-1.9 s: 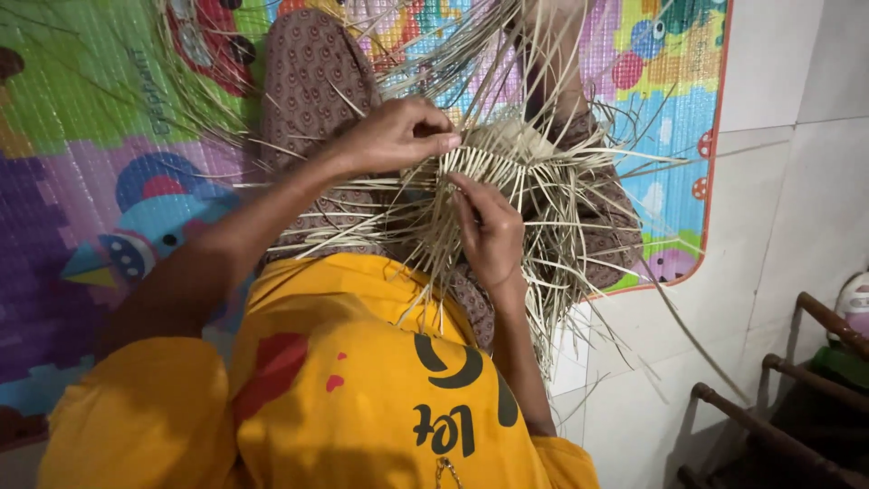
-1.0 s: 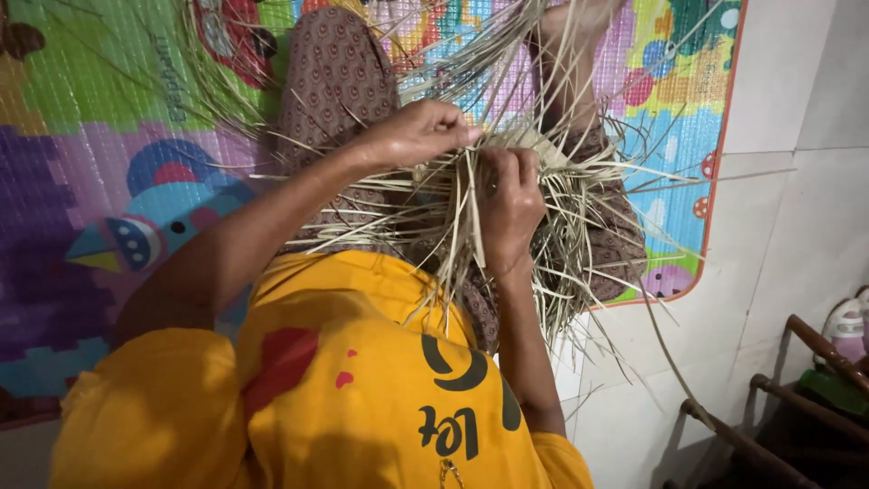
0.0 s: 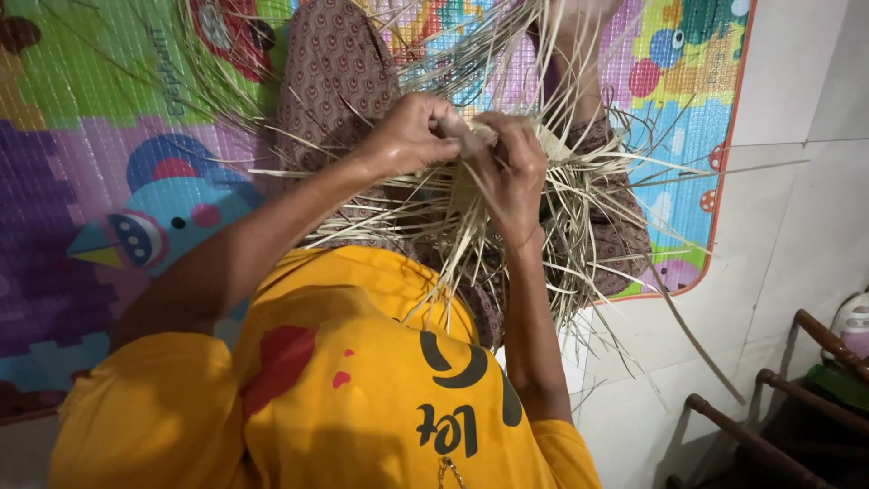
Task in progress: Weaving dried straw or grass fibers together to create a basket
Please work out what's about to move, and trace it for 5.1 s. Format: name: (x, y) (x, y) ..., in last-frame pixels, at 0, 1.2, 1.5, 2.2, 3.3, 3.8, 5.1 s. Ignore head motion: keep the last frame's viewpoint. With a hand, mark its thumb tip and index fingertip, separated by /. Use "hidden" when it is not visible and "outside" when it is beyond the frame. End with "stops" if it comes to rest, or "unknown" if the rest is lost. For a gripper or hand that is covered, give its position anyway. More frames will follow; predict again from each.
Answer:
partly woven straw basket: (519, 160) (520, 162) (536, 169) (522, 164) (519, 167) (528, 174) (522, 176)
left hand: (459, 149)/(456, 143) (459, 141)/(462, 135) (465, 146)/(471, 130) (464, 143)/(456, 145) (472, 145)/(469, 151) (461, 155)/(464, 150) (516, 262)/(529, 272)
right hand: (464, 136)/(475, 123) (468, 154)/(468, 150) (477, 135)/(479, 134) (476, 160)/(475, 157) (479, 171)/(480, 173) (501, 120)/(506, 121) (502, 239)/(528, 230)

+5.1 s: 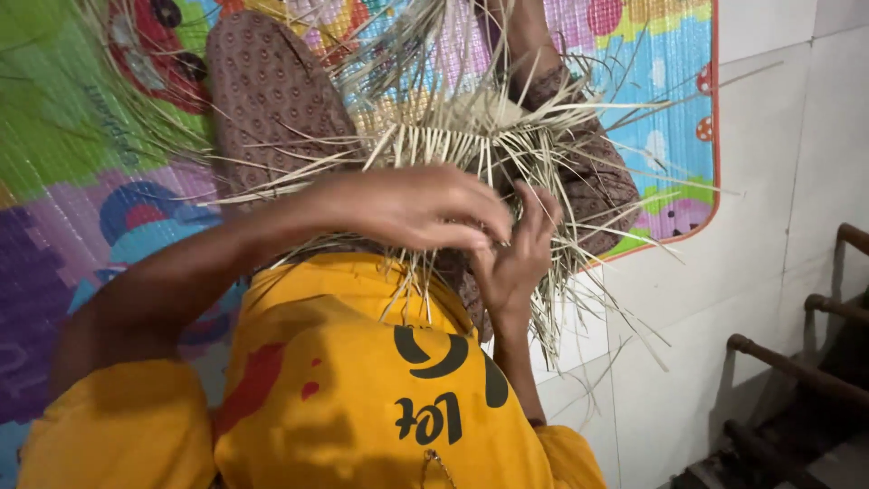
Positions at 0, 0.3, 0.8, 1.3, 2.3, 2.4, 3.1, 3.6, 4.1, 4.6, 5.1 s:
partly woven straw basket: (472, 143) (487, 155) (476, 150) (445, 148) (447, 130) (459, 135) stops
left hand: (474, 232)/(491, 239) (529, 121)/(522, 133) (454, 73)/(463, 103) unknown
right hand: (467, 212)/(493, 197) (433, 229)/(477, 212) (445, 250)/(453, 250) (537, 170)/(539, 163) (366, 197)/(368, 166) (380, 189)/(382, 158) (371, 203)/(385, 115) (396, 186)/(387, 177) (594, 91)/(588, 94) (816, 151)/(816, 142) (459, 159)/(454, 190)

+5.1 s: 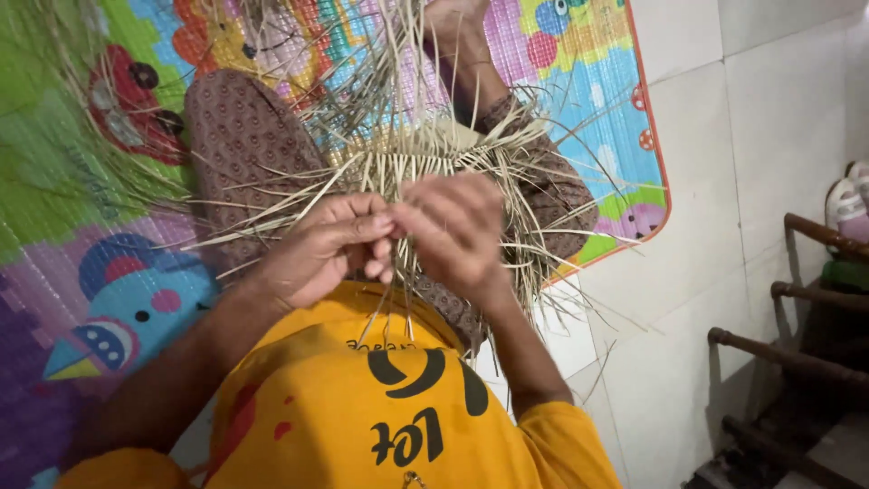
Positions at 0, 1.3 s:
left hand: (382, 215)/(387, 230) (338, 278)/(345, 281)
right hand: (425, 185)/(424, 213) (636, 182)/(647, 162)

